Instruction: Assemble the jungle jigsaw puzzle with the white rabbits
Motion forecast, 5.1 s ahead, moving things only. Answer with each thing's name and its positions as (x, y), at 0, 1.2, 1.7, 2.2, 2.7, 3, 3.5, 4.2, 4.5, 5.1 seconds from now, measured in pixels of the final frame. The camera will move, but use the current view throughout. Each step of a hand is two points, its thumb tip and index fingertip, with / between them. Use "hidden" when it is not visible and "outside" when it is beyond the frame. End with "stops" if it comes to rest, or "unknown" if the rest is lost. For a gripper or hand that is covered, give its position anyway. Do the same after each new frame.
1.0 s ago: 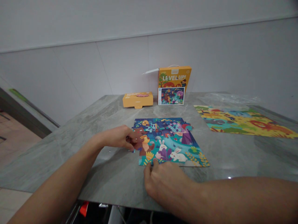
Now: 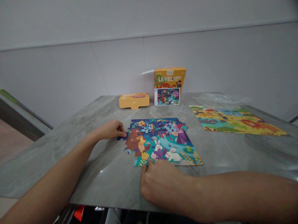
puzzle piece with large blue leaves: (148, 128) (148, 128) (148, 128) (148, 128) (148, 128) (148, 128) (148, 128) (141, 145) (136, 144) (133, 151)
teal and purple puzzle piece: (182, 127) hidden (184, 127) (178, 126) (170, 125) hidden hidden hidden hidden hidden
left hand: (127, 136)/(122, 135) (126, 139)/(123, 134) (126, 139)/(124, 134) (126, 139)/(124, 133) (125, 139)/(124, 133) (126, 139)/(124, 133) (129, 133)/(124, 133) (138, 146)/(144, 143) (139, 153)/(143, 137) (134, 163)/(139, 147)
right hand: (147, 185)/(148, 186) (174, 132)/(170, 126) (189, 134)/(185, 125) (182, 129)/(179, 126) (168, 131)/(166, 122) (175, 134)/(173, 126) (159, 121)/(154, 120) (161, 122)/(157, 123) stops

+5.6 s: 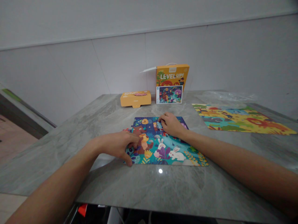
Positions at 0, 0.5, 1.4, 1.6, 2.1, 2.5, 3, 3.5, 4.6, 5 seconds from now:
puzzle piece with light blue leaf sprig: (172, 126) (172, 126) (172, 126) (172, 126) (153, 136) (150, 140) (147, 142) (145, 137) stops
left hand: (133, 167)/(133, 152) (139, 158)/(135, 148) (151, 143)/(155, 133) (153, 144)/(154, 135) (153, 144)/(154, 139) (151, 145)/(155, 139) (148, 147)/(157, 141) (145, 143)/(150, 129) (121, 116)/(123, 116) (143, 132)/(146, 132)
right hand: (162, 121)/(158, 122) (162, 120)/(158, 122) (156, 127)/(154, 121) (161, 120)/(156, 119) (154, 129)/(155, 122) (157, 121)/(160, 124) (156, 124)/(162, 126) (153, 135)/(154, 128) (165, 146)/(169, 135) (172, 152)/(165, 137)

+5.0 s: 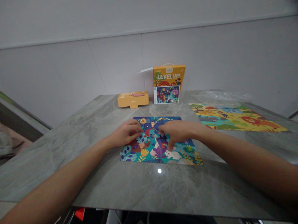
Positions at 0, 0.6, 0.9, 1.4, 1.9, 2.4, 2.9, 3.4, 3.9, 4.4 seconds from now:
puzzle piece with light blue leaf sprig: (141, 140) (141, 140) (141, 140) (141, 140) (141, 140) (141, 140) (141, 140) (141, 140) (140, 136) (137, 134)
dark navy puzzle piece: (162, 142) (141, 125) (123, 123) (126, 122) (126, 123) stops
left hand: (141, 133)/(144, 133) (138, 124)/(137, 125) (122, 122)/(121, 118) (125, 123)/(125, 120) (124, 122)/(126, 120) (127, 124)/(126, 122) (127, 125)/(129, 123) (124, 123)/(126, 122) (147, 143)/(150, 131) (140, 140)/(142, 131)
right hand: (169, 151)/(163, 137) (145, 131)/(148, 130) (151, 127)/(153, 130) (152, 128)/(154, 132) (153, 126)/(155, 131) (153, 125)/(155, 131) (155, 121)/(156, 126) (159, 119)/(156, 119) (157, 126)/(157, 120) (151, 131)/(151, 126)

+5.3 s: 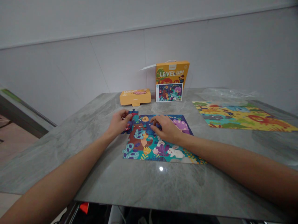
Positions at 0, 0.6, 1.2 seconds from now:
teal and red puzzle piece: (133, 116) (125, 124) (118, 141)
left hand: (133, 116)/(131, 118) (125, 125)/(126, 122) (123, 140)/(119, 136)

